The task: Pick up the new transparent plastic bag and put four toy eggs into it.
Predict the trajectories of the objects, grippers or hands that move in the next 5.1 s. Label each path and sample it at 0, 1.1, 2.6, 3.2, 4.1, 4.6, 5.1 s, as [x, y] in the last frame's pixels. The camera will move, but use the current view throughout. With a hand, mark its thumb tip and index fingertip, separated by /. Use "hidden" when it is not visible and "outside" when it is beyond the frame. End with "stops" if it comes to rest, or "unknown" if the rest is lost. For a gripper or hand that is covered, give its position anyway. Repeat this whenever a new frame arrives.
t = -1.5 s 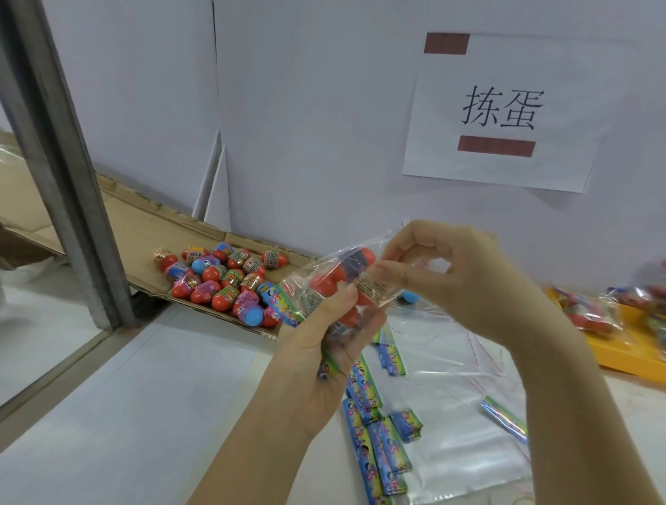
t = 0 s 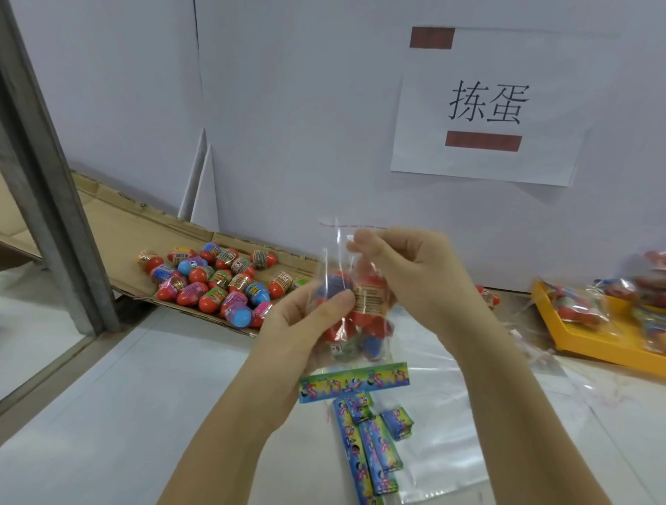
clear plastic bag filled with toy eggs: [352, 315] [329, 306] [327, 312] [325, 313] [330, 311] [332, 342] [343, 346]
thin clear adhesive backing strip: [352, 226] [300, 220] [299, 227] [292, 232] [306, 232] [328, 266] hidden
left hand: [356, 309]/[360, 289] [307, 274]/[323, 260] [288, 265]/[315, 259] [296, 269]/[309, 258] [277, 268]/[296, 242] [295, 276]/[285, 245] [323, 294]/[312, 252]
right hand: [349, 232]/[346, 258] [327, 255]/[319, 261] [334, 253]/[318, 263] [314, 261]/[311, 264] [351, 244]/[343, 247] [315, 256]/[309, 253] [330, 249]/[328, 258]

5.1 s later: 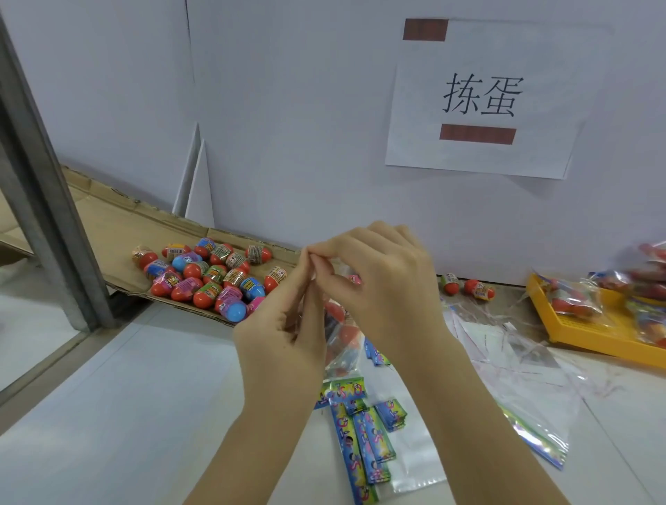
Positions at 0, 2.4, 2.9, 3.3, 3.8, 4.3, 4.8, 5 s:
clear plastic bag filled with toy eggs: [335, 338] [306, 332] [310, 332] [314, 332] [319, 331] [327, 321] [335, 321] [335, 323]
left hand: [315, 287]/[303, 245] [266, 274]/[263, 248] unknown
right hand: [321, 242]/[319, 251] [451, 238]/[452, 238] [414, 309]/[409, 313] [470, 316]/[445, 295] [328, 276]/[327, 276] [349, 261]/[345, 263] [361, 264]/[354, 261] [358, 272]/[348, 262]

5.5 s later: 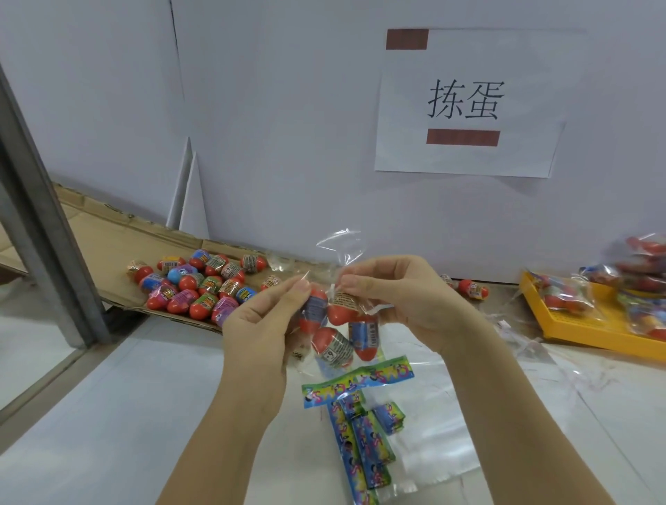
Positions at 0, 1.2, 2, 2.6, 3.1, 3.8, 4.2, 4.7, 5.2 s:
clear plastic bag filled with toy eggs: [340, 329] [327, 320] [333, 322] [338, 327] [350, 335] [363, 323] [340, 300] [338, 287] [342, 272]
left hand: [309, 288]/[315, 279] [286, 281]/[284, 257] [287, 277]/[301, 262] [288, 289]/[286, 301] [293, 295]/[316, 303] [332, 297]/[303, 329] [314, 291]/[304, 258] [299, 285]/[300, 261] [276, 262]/[296, 270]
right hand: [341, 287]/[332, 282] [359, 276]/[353, 260] [361, 275]/[353, 261] [370, 276]/[386, 280] [379, 278]/[394, 283] [394, 276]/[410, 274] [405, 226]/[382, 206] [377, 263]/[353, 250] [368, 242]/[358, 236]

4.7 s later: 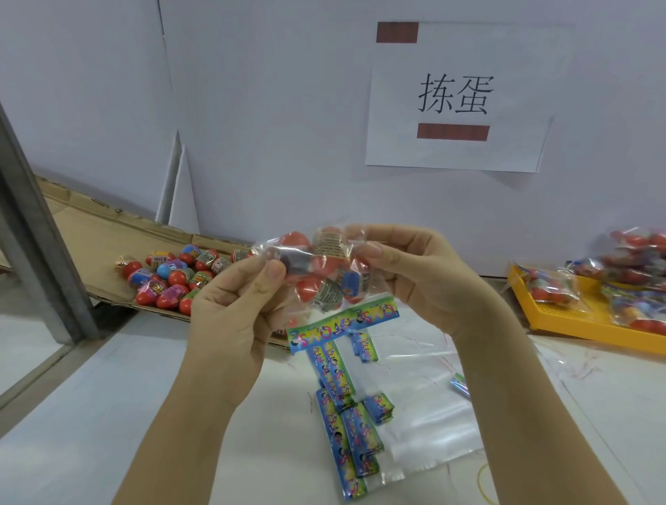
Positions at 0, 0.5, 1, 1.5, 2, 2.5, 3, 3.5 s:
clear plastic bag filled with toy eggs: [326, 279] [331, 265] [331, 274] [334, 264] [330, 267] [333, 278] [414, 252] [332, 294]
left hand: [286, 277]/[288, 254] [263, 255]/[284, 263] [263, 263]/[273, 268] [303, 288]/[307, 282] [276, 277]/[288, 276] [288, 274]/[291, 249] [248, 262]/[251, 253] [320, 293]/[318, 282]
right hand: [364, 256]/[342, 242] [358, 235]/[346, 229] [354, 240]/[344, 234] [359, 231]/[346, 227] [353, 238]/[345, 234] [351, 225]/[341, 239] [420, 200]/[408, 215] [353, 240]/[335, 250]

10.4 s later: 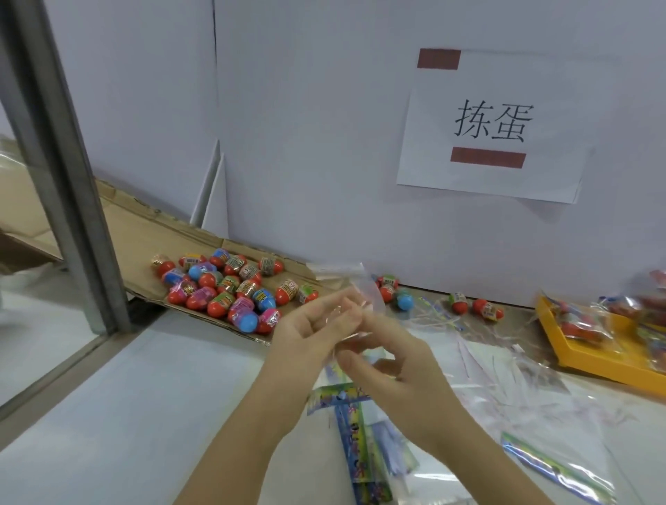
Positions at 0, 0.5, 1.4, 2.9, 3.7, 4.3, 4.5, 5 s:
empty clear plastic bag with colorful header: [343, 338] [270, 328] [355, 377] [352, 379] [367, 392] [366, 391] [378, 392] [361, 394]
red toy egg with pink wrapper: [267, 321] [295, 318] [386, 307] [384, 311] [371, 323] [370, 326] [384, 318] [382, 328]
left hand: [358, 308]/[361, 295] [260, 298]/[269, 282] [365, 349]/[355, 313] [378, 364]/[362, 306] [376, 341]/[377, 312] [380, 348]/[385, 311] [372, 351]/[372, 342] [393, 347]/[365, 292]
right hand: [341, 349]/[332, 304] [297, 320]/[288, 318] [377, 315]/[378, 291] [395, 309]/[378, 289] [392, 306]/[365, 298] [385, 319]/[369, 303] [403, 308]/[378, 301] [385, 338]/[369, 313]

